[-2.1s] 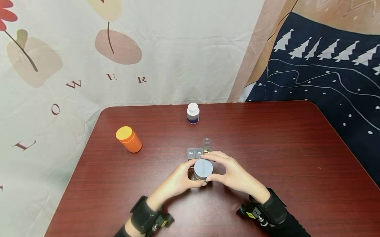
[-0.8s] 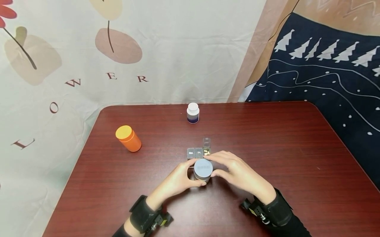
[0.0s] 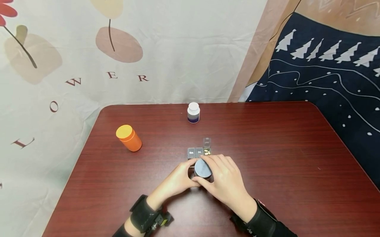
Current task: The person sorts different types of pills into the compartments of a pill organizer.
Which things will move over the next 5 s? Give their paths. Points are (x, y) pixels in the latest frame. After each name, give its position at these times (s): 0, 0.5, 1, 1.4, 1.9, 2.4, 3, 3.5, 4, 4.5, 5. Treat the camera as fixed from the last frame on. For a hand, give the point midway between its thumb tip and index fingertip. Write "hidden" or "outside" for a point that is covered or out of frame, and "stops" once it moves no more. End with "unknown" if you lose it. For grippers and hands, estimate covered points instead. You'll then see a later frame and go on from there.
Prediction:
pill bottle with gray cap: (203, 170) (204, 171) (203, 171) (203, 171) (202, 171) (203, 172) (208, 172) (227, 156) (232, 127) (220, 112) (214, 111)
left hand: (204, 173) (207, 173) (207, 173) (205, 172) (205, 173) (205, 172) (202, 168) (196, 152) stops
right hand: (198, 169) (209, 168) (204, 171) (199, 171) (200, 171) (201, 170) (206, 169) (227, 150) (232, 119) (220, 104) (214, 102)

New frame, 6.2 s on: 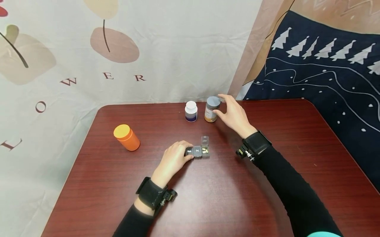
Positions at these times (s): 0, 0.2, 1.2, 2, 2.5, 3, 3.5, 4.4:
right hand: (218, 103) (220, 108) (207, 146) (206, 160) (207, 164) (207, 164) (200, 156) (200, 155)

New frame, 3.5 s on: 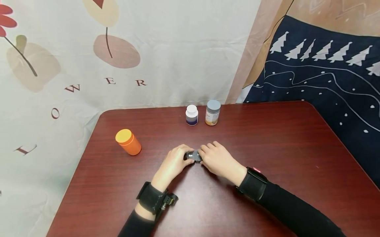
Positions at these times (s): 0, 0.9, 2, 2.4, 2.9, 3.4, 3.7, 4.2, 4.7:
white pill bottle with dark blue label: (192, 117) (192, 117) (192, 117) (192, 117) (189, 117) (188, 117) (187, 117) (192, 123) (209, 133)
white bottle cap: (192, 109) (192, 109) (192, 109) (192, 109) (189, 110) (190, 107) (191, 107) (193, 116) (212, 126)
right hand: (201, 158) (201, 158) (197, 139) (194, 123) (189, 109) (189, 111) (188, 111) (192, 115) (210, 124)

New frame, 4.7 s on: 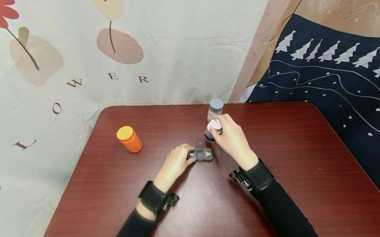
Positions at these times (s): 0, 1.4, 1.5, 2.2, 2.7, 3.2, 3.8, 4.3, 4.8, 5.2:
white pill bottle with dark blue label: (212, 132) (204, 171) stops
white bottle cap: (216, 125) (205, 166) stops
left hand: (196, 155) (193, 165) (198, 169) (208, 169) stops
right hand: (213, 123) (203, 168) stops

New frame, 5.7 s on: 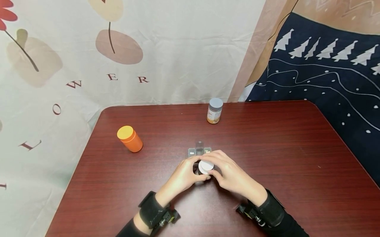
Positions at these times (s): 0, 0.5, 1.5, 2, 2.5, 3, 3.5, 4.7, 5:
white bottle cap: (207, 165) (207, 164) (207, 164) (206, 165) (207, 164) (207, 164) (206, 165) (208, 165) (215, 160)
right hand: (205, 166) (204, 168) (207, 167) (207, 166) (202, 164) (205, 166) (206, 166) (207, 165) (213, 162)

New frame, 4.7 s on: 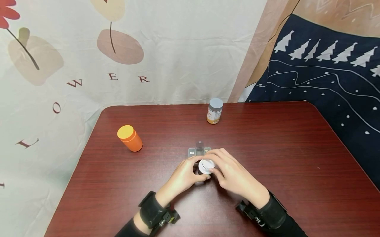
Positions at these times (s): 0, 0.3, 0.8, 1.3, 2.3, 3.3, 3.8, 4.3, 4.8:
white pill bottle with dark blue label: (205, 170) (206, 168) (206, 168) (206, 168) (206, 168) (206, 169) (206, 169) (207, 169) (212, 162)
white bottle cap: (208, 164) (215, 159) (234, 163) (244, 172) (247, 174) (249, 173) stops
left hand: (210, 168) (210, 168) (209, 169) (209, 169) (209, 168) (203, 169) (192, 153) (195, 153) (195, 153)
right hand: (207, 165) (213, 161) (235, 169) (245, 177) (248, 179) (221, 170) (209, 171) (206, 171) (211, 163)

